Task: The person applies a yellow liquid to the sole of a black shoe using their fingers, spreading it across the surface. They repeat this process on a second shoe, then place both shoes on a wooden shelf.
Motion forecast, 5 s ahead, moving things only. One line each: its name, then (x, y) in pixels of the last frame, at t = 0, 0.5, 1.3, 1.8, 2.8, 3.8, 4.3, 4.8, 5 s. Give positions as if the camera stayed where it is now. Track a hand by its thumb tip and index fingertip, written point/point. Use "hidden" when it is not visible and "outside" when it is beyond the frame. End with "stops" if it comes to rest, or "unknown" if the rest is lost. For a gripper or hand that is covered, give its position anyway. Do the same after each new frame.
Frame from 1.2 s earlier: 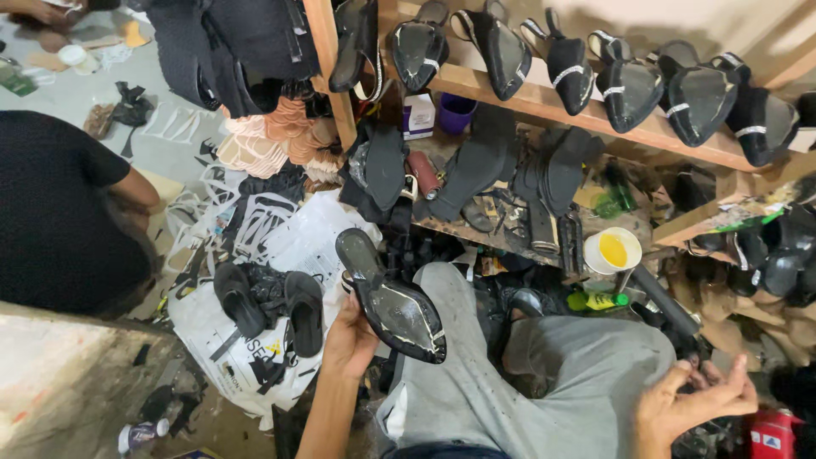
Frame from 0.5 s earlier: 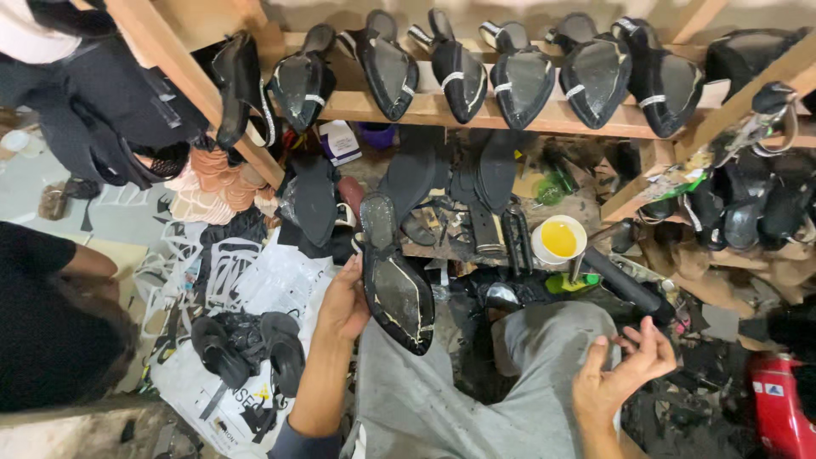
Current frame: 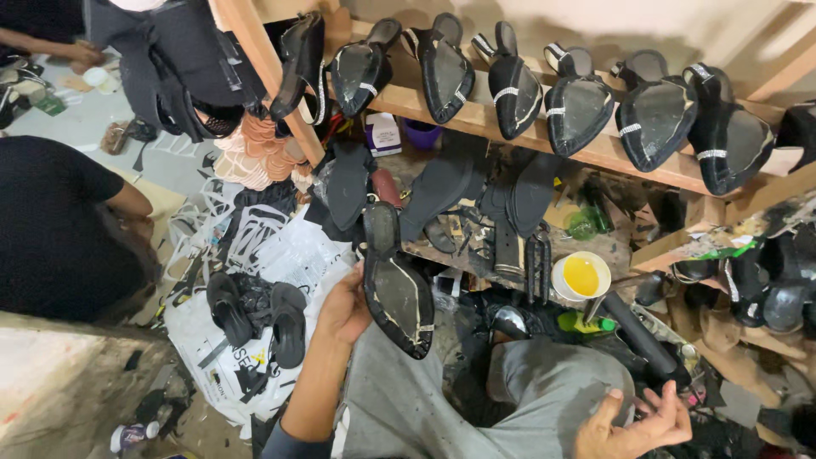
black pointed slingback shoe: (395, 288) (355, 276) (335, 261) (483, 256) (297, 377) (249, 148) outside hidden hidden
stack of black soles: (345, 182) (345, 182) (345, 182) (345, 182) (343, 174) (470, 325) (487, 352) (505, 380) (490, 360)
left hand: (361, 268)/(376, 255) (318, 262)/(332, 253) (307, 237)/(323, 235) (458, 220)/(476, 223) (267, 370)/(286, 356) (201, 86)/(229, 86) outside (320, 134)/(337, 101) (409, 338)/(423, 307)
right hand: (619, 386)/(669, 387) (641, 395)/(692, 397) (632, 388)/(684, 387) (603, 383)/(656, 373) (344, 225)/(311, 191) (509, 334)/(571, 302) unknown

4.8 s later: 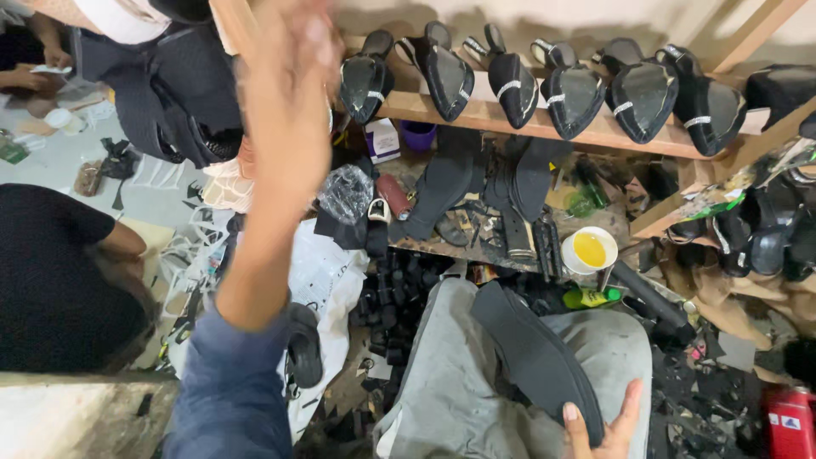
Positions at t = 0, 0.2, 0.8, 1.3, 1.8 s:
stack of black soles: (535, 357) (523, 337) (396, 223) (356, 198) (359, 206)
left hand: (373, 129)/(381, 97) (449, 326)/(454, 295) (397, 224)/(387, 216) (365, 209)/(333, 192) (433, 368)/(435, 346)
right hand: (572, 408)/(639, 382) (551, 391)/(618, 359) (578, 408)/(654, 381) (649, 453)/(726, 449) outside/(679, 447)

